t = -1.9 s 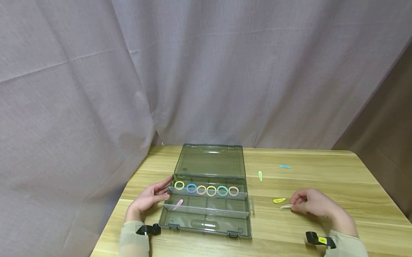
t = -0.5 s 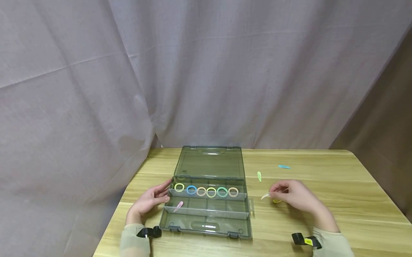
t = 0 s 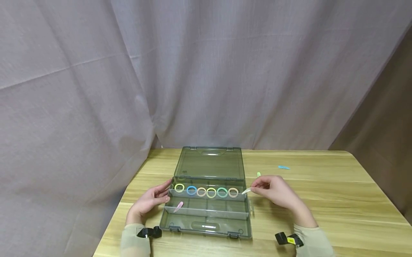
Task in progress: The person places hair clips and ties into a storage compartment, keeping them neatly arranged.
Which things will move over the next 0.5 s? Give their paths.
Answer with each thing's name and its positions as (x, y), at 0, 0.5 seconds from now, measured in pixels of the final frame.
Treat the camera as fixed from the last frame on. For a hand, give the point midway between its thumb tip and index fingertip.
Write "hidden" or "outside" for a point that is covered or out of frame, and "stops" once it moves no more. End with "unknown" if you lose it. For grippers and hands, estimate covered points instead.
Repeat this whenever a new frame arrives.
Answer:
white hair clip: (247, 191) (225, 188)
right hand: (257, 188) (237, 185)

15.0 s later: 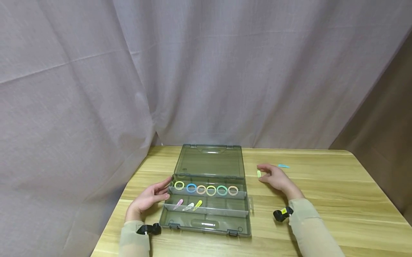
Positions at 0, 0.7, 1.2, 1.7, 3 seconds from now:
light green hair clip: (259, 174) (260, 174) (261, 174) (262, 174) (235, 180)
right hand: (264, 171) (264, 174) (265, 174) (266, 174) (245, 177)

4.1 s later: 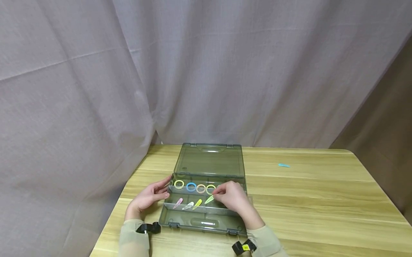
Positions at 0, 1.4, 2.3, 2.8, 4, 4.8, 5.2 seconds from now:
right hand: (220, 195) (218, 199) (219, 199) (222, 196) (290, 164) stops

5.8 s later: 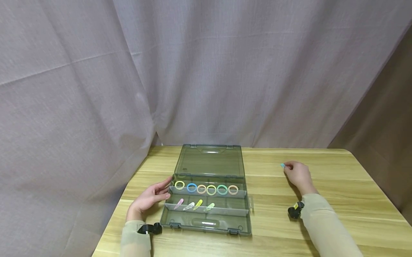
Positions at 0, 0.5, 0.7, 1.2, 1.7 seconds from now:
blue hair clip: (283, 166) (280, 168) (268, 169) (227, 197) (220, 205)
right hand: (290, 165) (285, 162) (274, 166) (236, 191) (230, 200)

